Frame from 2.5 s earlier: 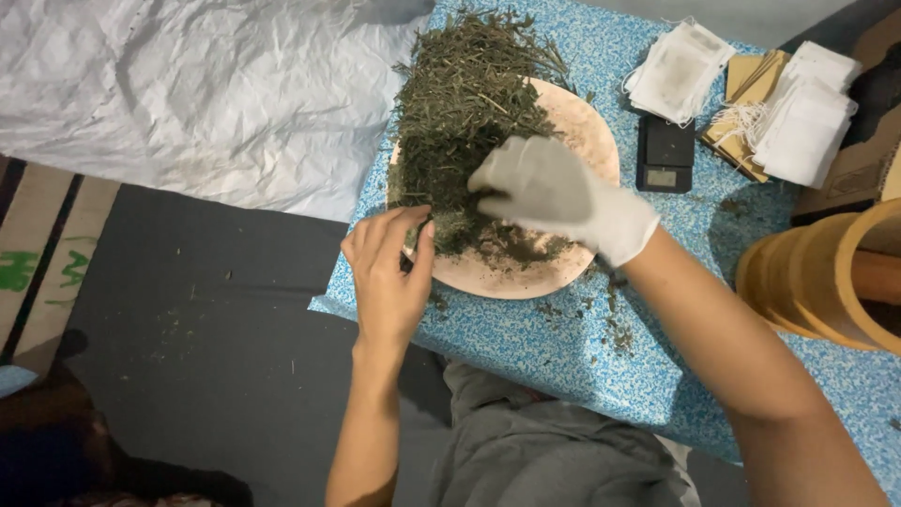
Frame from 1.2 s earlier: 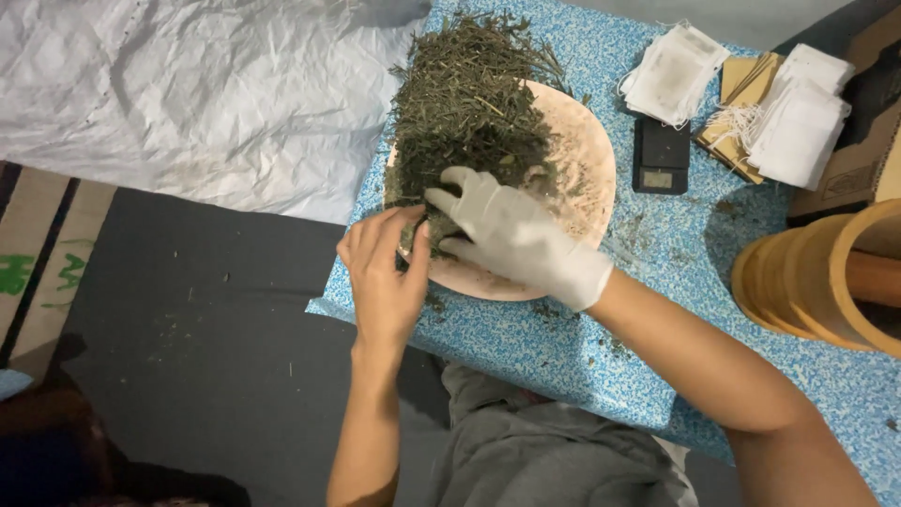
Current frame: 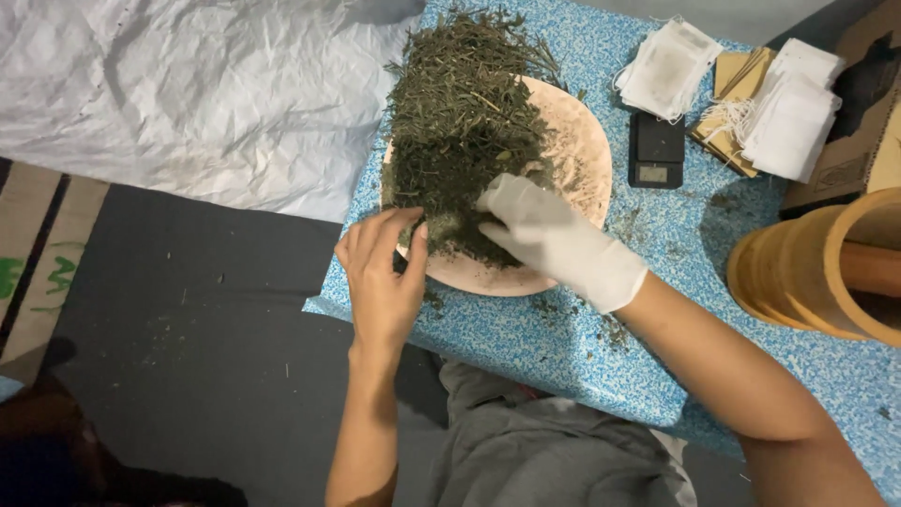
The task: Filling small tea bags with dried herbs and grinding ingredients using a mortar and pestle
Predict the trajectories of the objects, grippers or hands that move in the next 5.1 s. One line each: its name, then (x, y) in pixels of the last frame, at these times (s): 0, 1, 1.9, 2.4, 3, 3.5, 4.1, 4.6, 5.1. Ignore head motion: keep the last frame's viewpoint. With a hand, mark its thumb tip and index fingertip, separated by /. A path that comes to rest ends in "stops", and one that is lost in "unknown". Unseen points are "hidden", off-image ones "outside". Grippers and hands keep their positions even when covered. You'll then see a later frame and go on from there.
clump of dried herbs: hidden hidden hidden hidden hidden (491, 236) (502, 240) (505, 239) (506, 219)
left hand: (425, 226)/(425, 210) (426, 225)/(425, 210) (428, 227)/(428, 213) (429, 226)/(431, 211) (433, 226)/(435, 212) (459, 239)/(460, 220) (469, 238)/(473, 220) stops
right hand: (477, 229)/(484, 209) (507, 237)/(507, 210) (491, 252)/(498, 221) (525, 246)/(509, 212) (535, 267)/(504, 247) (533, 250)/(479, 249) (520, 255)/(528, 253) (506, 246)/(535, 258) (498, 215)/(499, 192)

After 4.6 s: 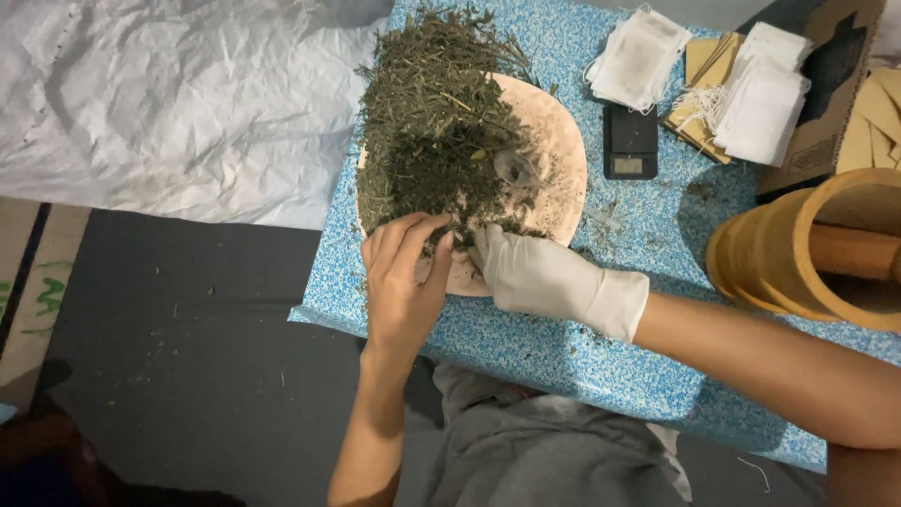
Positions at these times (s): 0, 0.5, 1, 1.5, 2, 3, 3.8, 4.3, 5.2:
wooden mortar: (802, 253) (802, 253) (802, 253) (802, 253) (802, 253) (802, 253) (742, 274) (772, 279) (775, 245)
wooden pestle: (856, 252) (856, 252) (856, 252) (856, 252) (856, 252) (856, 252) (805, 372) (768, 329) (725, 319)
clump of dried herbs: (483, 235) (483, 215) (642, 213) outside outside outside (819, 255) (838, 268) (840, 226)
left hand: (449, 234)/(451, 219) (443, 235)/(447, 215) (576, 211)/(598, 163) (871, 237)/(877, 189) (857, 230)/(868, 184) (791, 298)/(834, 179) (746, 302)/(798, 225) (775, 327)/(823, 207) (801, 315)/(797, 163)
right hand: (486, 241)/(516, 251) (476, 211)/(477, 188) (643, 226)/(637, 187) outside outside outside outside outside outside

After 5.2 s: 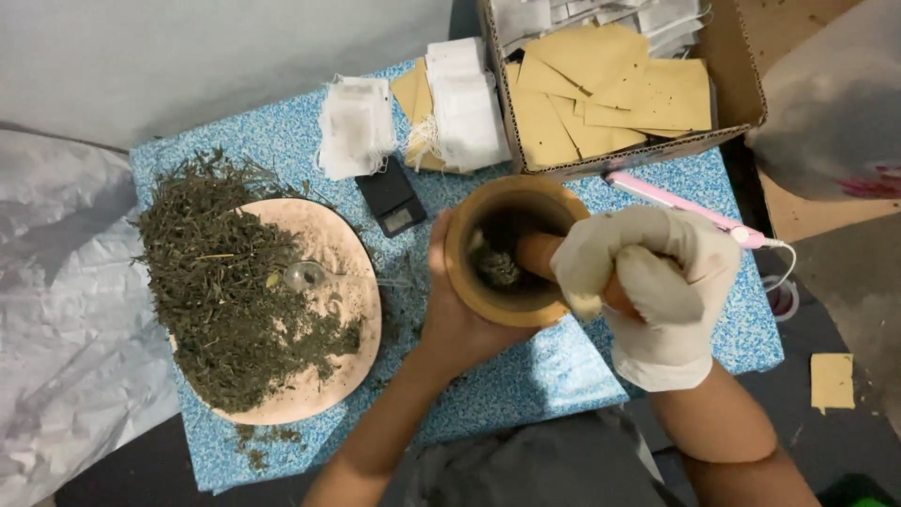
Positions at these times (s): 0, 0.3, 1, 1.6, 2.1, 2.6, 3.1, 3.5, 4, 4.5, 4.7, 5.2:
wooden pestle: (584, 275) (574, 248) (570, 233) (565, 242) (571, 253) (575, 253) (574, 256) (571, 268) (557, 283) (551, 266) (560, 272) (573, 266)
left hand: (553, 315)/(455, 211) (498, 270)/(497, 248) (502, 272)/(495, 274) (500, 269)/(497, 273) (489, 266)/(485, 272) (484, 267)/(497, 261) (491, 275)/(495, 267) (469, 271)/(473, 253) (216, 280)/(203, 279) (278, 265)/(269, 246) (465, 303)/(470, 286) (479, 291)/(470, 293)
right hand: (621, 287)/(590, 280) (604, 288)/(568, 276) (592, 286)/(580, 270) (588, 291)/(582, 270) (595, 299)/(573, 282) (615, 299)/(580, 293) (619, 304)/(582, 300) (610, 311)/(616, 311) (596, 329)/(596, 296) (622, 301)/(591, 297) (618, 315)/(591, 294) (611, 307)/(578, 301)

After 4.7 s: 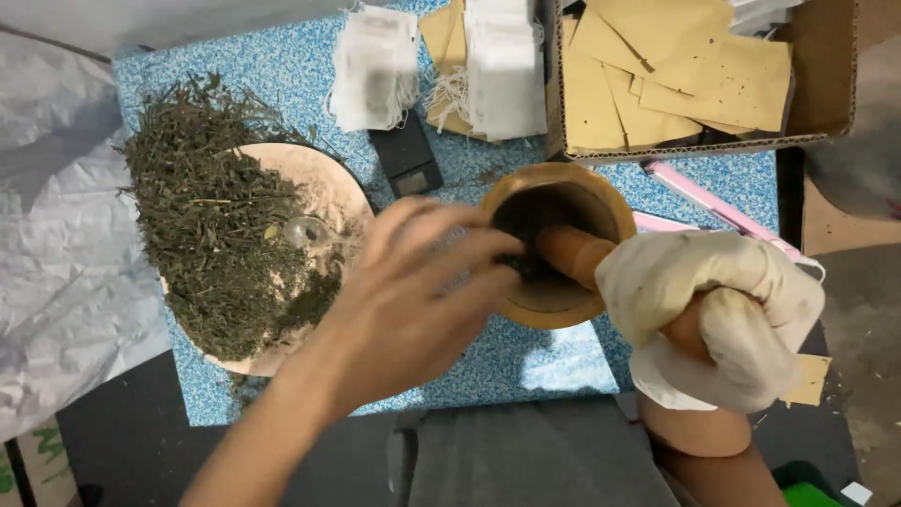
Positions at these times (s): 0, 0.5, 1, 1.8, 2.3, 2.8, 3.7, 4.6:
left hand: (494, 286)/(504, 270) (504, 262)/(493, 261) (499, 258)/(507, 254) (202, 244)/(197, 222) (489, 267)/(466, 243) (308, 250)/(278, 216) (517, 260)/(493, 254) (510, 253)/(502, 253)
right hand: (676, 329)/(654, 310) (675, 327)/(641, 318) (685, 336)/(649, 328) (678, 332)/(647, 315) (678, 322)/(647, 306) (678, 343)/(647, 327) (654, 323)/(626, 312) (672, 313)/(632, 296)

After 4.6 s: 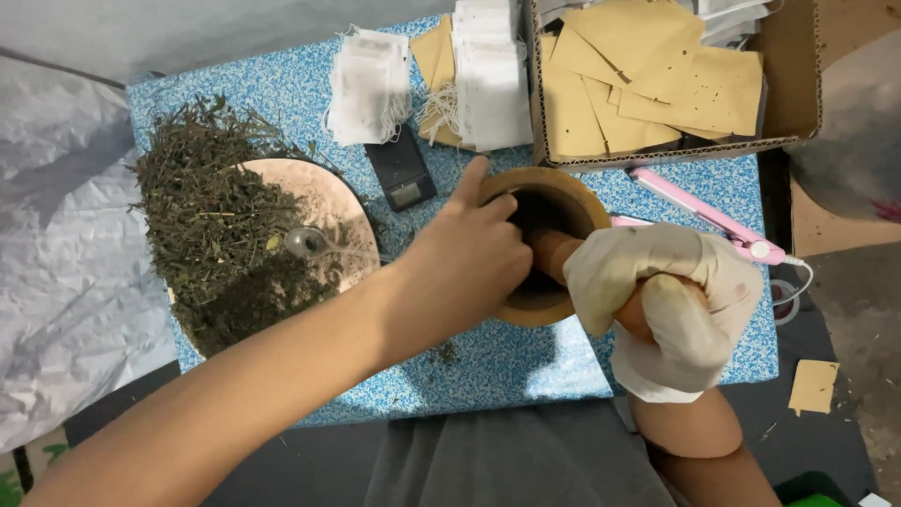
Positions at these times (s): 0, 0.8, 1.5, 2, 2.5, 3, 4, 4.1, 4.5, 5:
wooden mortar: (539, 246) (539, 246) (539, 246) (539, 246) (539, 246) (539, 246) (539, 246) (539, 246) (539, 246) (516, 251)
wooden pestle: (600, 279) (604, 280) (604, 281) (602, 281) (599, 283) (600, 283) (602, 285) (600, 285) (599, 284) (579, 284)
left hand: (497, 268)/(489, 268) (494, 257)/(526, 244) (518, 244)/(517, 240) (502, 236)/(521, 212) (501, 238)/(512, 224) (502, 245)/(518, 224) (511, 240)/(514, 229) (510, 242)/(513, 232) (277, 231)/(268, 213) (562, 315)/(469, 199)
right hand: (640, 318)/(601, 302) (645, 296)/(617, 287) (650, 285)/(620, 283) (645, 294)/(620, 288) (653, 282)/(622, 291) (658, 286)/(623, 293) (655, 288)/(624, 292) (651, 290)/(623, 291) (647, 281)/(619, 289) (626, 334)/(647, 352)

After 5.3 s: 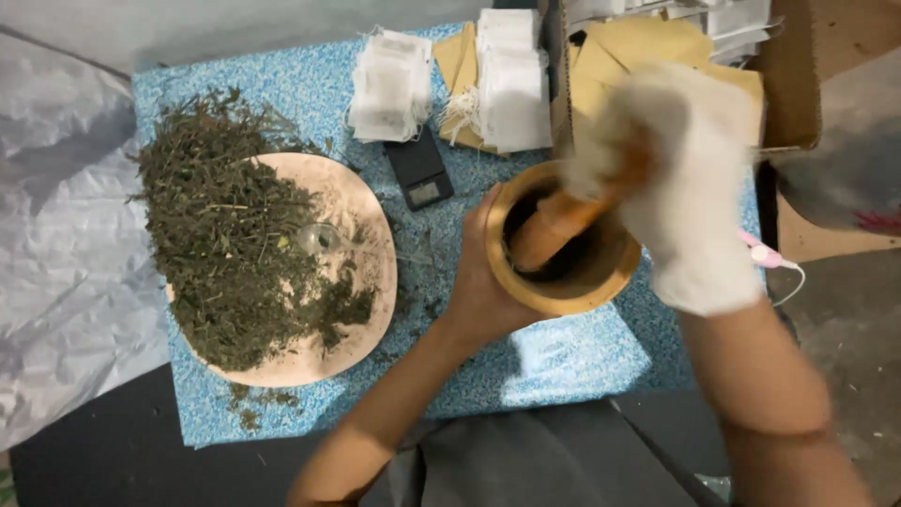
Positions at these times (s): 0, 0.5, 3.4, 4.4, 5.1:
wooden mortar: (562, 239) (552, 230) (547, 236) (543, 231) (552, 239)
wooden pestle: (588, 200) (554, 295) (620, 251) (609, 272) (641, 265)
clump of dried herbs: (520, 246) (514, 248) (511, 245) (524, 223) (515, 229)
left hand: (574, 293)/(505, 192) (557, 284)/(492, 184) (581, 299)/(532, 178) (572, 292)/(534, 179) (563, 303)/(517, 188)
right hand: (618, 98)/(619, 146) (486, 376)/(508, 343) (633, 260)/(588, 190) (702, 236)/(633, 231) (585, 296)/(553, 212)

